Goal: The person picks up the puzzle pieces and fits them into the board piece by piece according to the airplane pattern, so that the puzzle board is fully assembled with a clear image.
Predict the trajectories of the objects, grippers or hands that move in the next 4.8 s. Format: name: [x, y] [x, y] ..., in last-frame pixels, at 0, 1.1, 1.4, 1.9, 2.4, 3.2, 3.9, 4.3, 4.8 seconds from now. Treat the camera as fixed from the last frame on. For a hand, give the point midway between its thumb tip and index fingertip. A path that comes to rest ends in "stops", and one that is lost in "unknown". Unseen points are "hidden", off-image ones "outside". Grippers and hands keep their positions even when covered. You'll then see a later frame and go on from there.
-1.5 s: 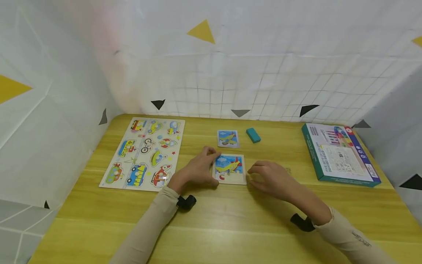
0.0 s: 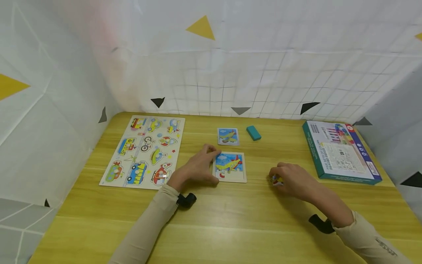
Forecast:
small airplane jigsaw piece: [278, 180] [263, 176] [257, 175] [248, 173] [239, 173] [231, 175] stops
right hand: [277, 183] [262, 178] [256, 178] [248, 177] [240, 176] [232, 177] [230, 179] [230, 178] [235, 175]

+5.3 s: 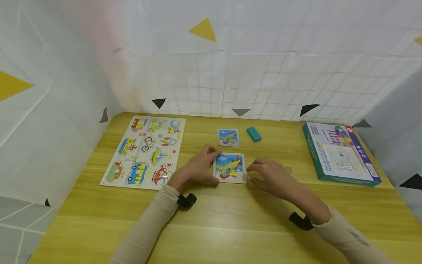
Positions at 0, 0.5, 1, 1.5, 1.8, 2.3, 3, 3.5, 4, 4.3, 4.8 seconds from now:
small airplane jigsaw piece: hidden hidden hidden [291, 182] [290, 181] [290, 181] [277, 179] [263, 176] [256, 175] [252, 175] [244, 174]
right hand: [253, 177] [267, 178] [282, 181] [290, 186] [291, 184] [290, 183] [277, 181] [264, 179] [257, 179] [253, 179] [247, 177]

